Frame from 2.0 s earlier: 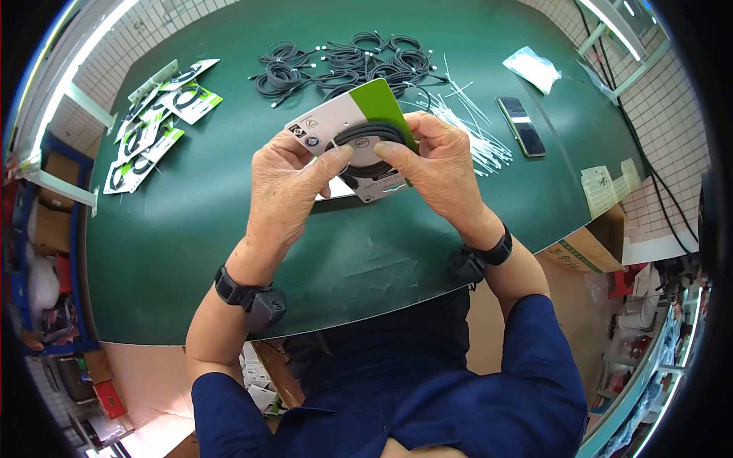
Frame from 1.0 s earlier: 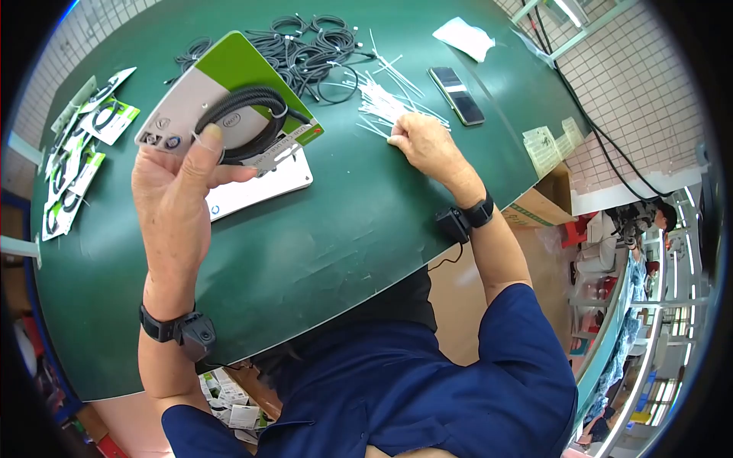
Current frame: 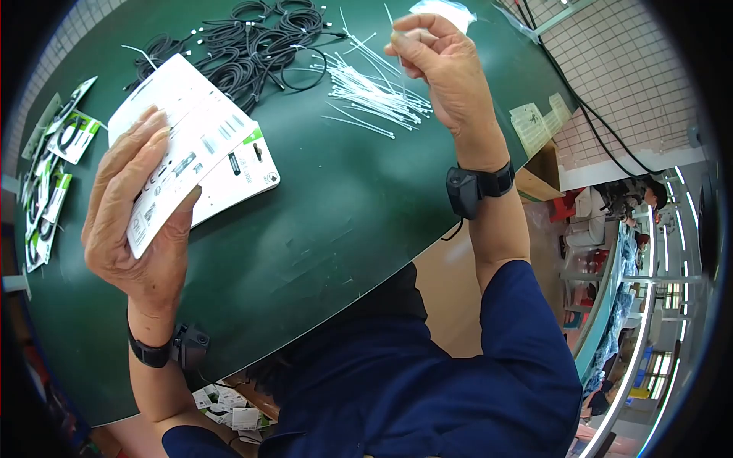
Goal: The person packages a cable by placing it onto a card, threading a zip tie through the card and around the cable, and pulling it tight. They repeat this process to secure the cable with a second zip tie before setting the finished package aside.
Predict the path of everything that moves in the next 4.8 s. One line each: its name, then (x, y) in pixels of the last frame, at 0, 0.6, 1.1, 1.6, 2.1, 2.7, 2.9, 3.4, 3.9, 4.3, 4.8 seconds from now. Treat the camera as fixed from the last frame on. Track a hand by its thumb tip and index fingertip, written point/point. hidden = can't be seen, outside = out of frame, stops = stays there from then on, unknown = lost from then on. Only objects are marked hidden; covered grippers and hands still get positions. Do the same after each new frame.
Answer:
green and white card with coiled black cable attached: (183, 140) (186, 141) (193, 145) (189, 152) (188, 154) (209, 155) (195, 170) (263, 268) (202, 213) (206, 205) (200, 184)
white zip tie: (393, 32) (279, 114) (285, 126) (293, 198) (295, 183) (283, 184) (303, 170) (268, 171) (236, 184) (217, 192) (199, 200)
left hand: (194, 173)/(165, 132) (210, 174)/(190, 160) (218, 174)/(198, 166) (224, 186)/(200, 178) (223, 184)/(201, 174) (245, 190)/(233, 183) (247, 209)/(236, 207) (237, 276)/(226, 255) (150, 151)/(175, 136) (176, 173)/(187, 147) (167, 166)/(180, 135)
right hand: (396, 37)/(390, 38) (266, 122)/(256, 105) (276, 127)/(265, 116) (253, 199)/(244, 182) (253, 190)/(249, 173) (262, 181)/(250, 173) (270, 191)/(256, 179) (273, 240)/(228, 201) (230, 190)/(198, 199) (222, 180)/(212, 184) (216, 232)/(232, 231)

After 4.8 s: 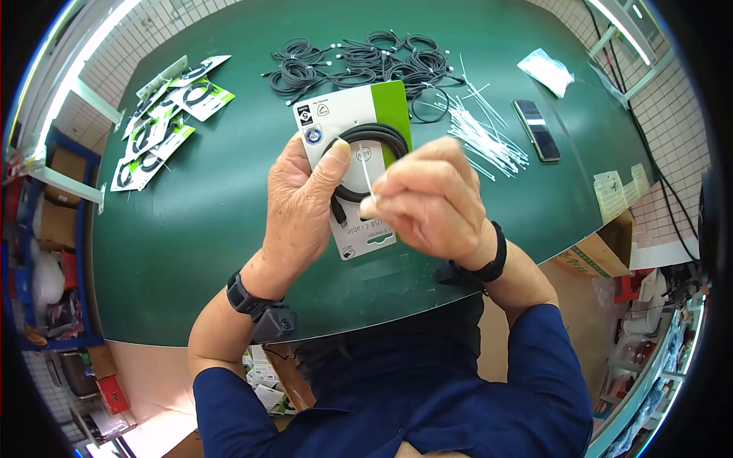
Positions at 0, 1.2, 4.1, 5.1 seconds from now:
green and white card with coiled black cable attached: (360, 166) (366, 178) (378, 195) (379, 194)
white zip tie: (366, 174) (405, 202) (384, 175) (392, 183)
left hand: (342, 144)/(351, 127) (353, 157)/(361, 139) (369, 174)/(373, 146) (377, 180)/(374, 152)
right hand: (366, 202)/(390, 199) (371, 199)/(390, 188) (391, 179)/(386, 178) (393, 170)/(391, 162)

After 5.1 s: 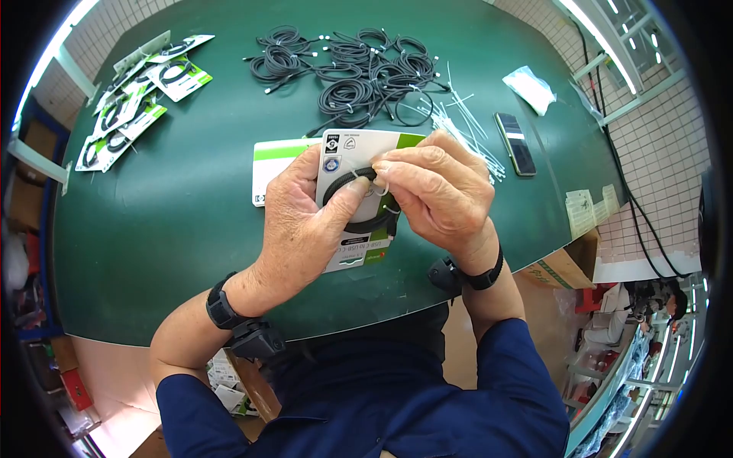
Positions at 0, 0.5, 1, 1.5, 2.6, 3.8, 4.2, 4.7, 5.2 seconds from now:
green and white card with coiled black cable attached: (364, 197) (365, 199) (365, 209) (362, 211) (350, 193) (358, 159) (359, 158) (353, 160) (330, 134)
white zip tie: (381, 187) (384, 187) (395, 202) (385, 194) hidden (382, 126) (386, 125) (391, 128) (333, 93)
left hand: (364, 182)/(363, 151) (371, 188)/(370, 152) (380, 202)/(377, 160) (381, 205)/(376, 161) (348, 151)/(340, 132) (379, 194)/(375, 188) (385, 192)/(380, 186) (383, 198)/(382, 189) (332, 154)/(328, 145)
right hand: (382, 172)/(385, 164) (424, 133)/(424, 116) (404, 163)/(387, 165) (377, 155)/(392, 155) (365, 164)/(347, 147) (422, 124)/(391, 122) (418, 125)/(400, 112) (408, 145)/(422, 127) (407, 138)/(414, 117)

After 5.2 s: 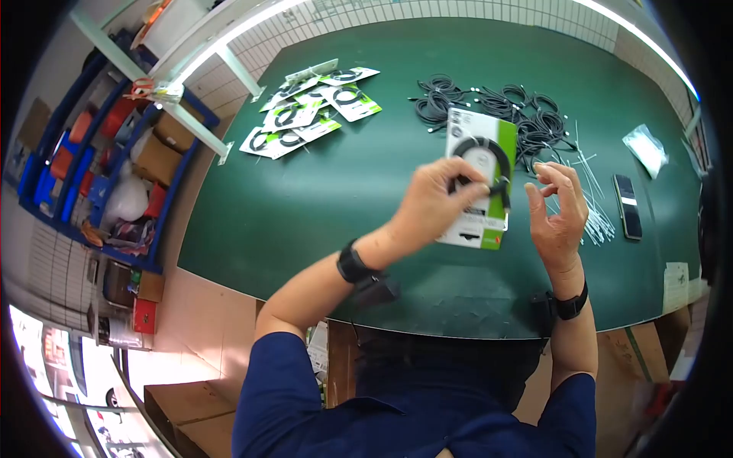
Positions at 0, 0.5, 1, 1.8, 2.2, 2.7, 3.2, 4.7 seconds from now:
green and white card with coiled black cable attached: (479, 174) (323, 99) (316, 109) stops
coiled black cable: (493, 149) (493, 149) (493, 149) (493, 149) (493, 149) (493, 149) (489, 147) (495, 131)
left hand: (479, 187)/(478, 180) (296, 81)/(284, 86) (414, 351)/(422, 348) (465, 263)/(465, 264) (471, 245)/(471, 247) (484, 286)/(486, 283) (462, 351)/(469, 336) (466, 108)/(477, 146)
right hand: (532, 183)/(537, 167) (518, 191)/(519, 180) (496, 196)/(496, 193) (507, 200)/(510, 197) (491, 210)/(494, 203) (502, 198)/(501, 194) (497, 156)/(491, 153) (517, 150)/(509, 138)

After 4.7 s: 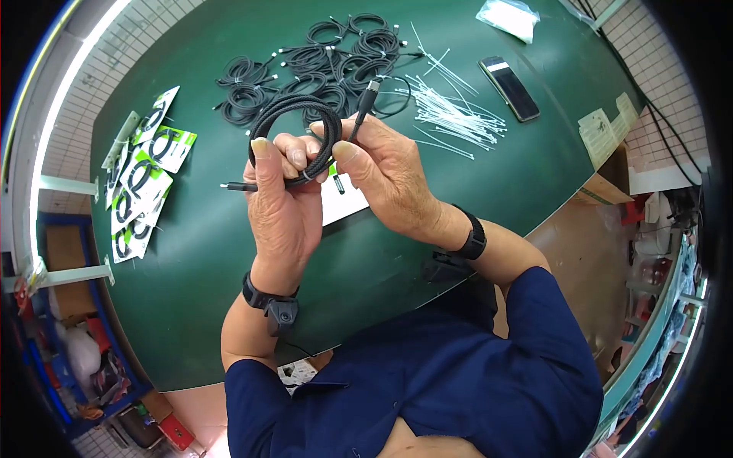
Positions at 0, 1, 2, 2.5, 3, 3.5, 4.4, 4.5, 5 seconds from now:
coiled black cable: (295, 140) (326, 162) (340, 198) (342, 192) (341, 150) (339, 178) (357, 210) (352, 208) (346, 194)
left hand: (242, 145)/(282, 177) (267, 155)/(303, 147) (347, 201)/(336, 168) (343, 194)/(329, 150) (396, 202)/(376, 136) (371, 208)/(376, 186) (362, 259)/(376, 244) (358, 257)/(374, 242) (344, 236)/(353, 224)
right hand: (335, 146)/(322, 127) (349, 131)/(322, 156) (344, 198)/(359, 206) (347, 187)/(350, 203) (367, 135)/(336, 158) (356, 163)/(355, 173) (399, 240)/(387, 227) (398, 238)/(385, 226) (379, 226)/(381, 218)

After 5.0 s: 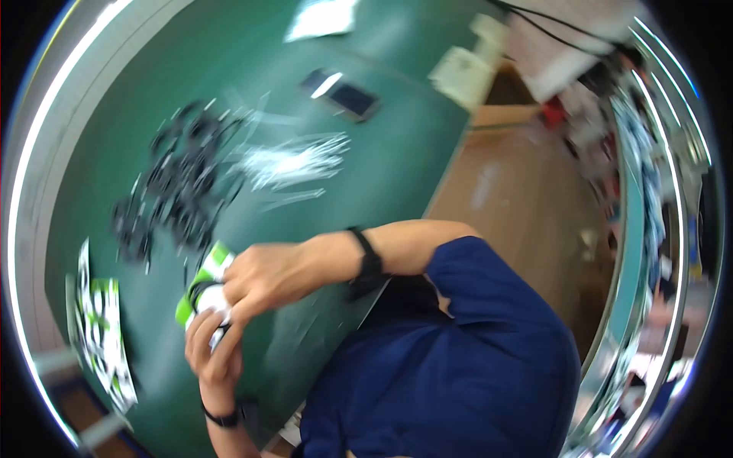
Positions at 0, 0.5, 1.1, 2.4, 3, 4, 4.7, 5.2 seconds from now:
coiled black cable: (213, 302) (211, 260) (207, 256) (202, 281) (198, 266) (197, 300) (199, 289) (196, 290)
green and white packaging card: (208, 292) (219, 299) (207, 298) (206, 307) (216, 320) (206, 305) (206, 298) (207, 299)
left hand: (233, 332)/(230, 323) (246, 326)/(205, 285) (204, 322)/(190, 297) (230, 335)/(225, 326) (267, 342)/(253, 331) (222, 322)/(223, 301) (200, 299)/(206, 280) (189, 290)/(196, 282)
right hand: (250, 314)/(246, 309) (228, 290)/(230, 279) (221, 284)/(216, 279) (227, 300)/(214, 300) (220, 285)/(205, 284) (231, 316)/(211, 313) (229, 305)/(211, 301) (223, 310)/(206, 305)

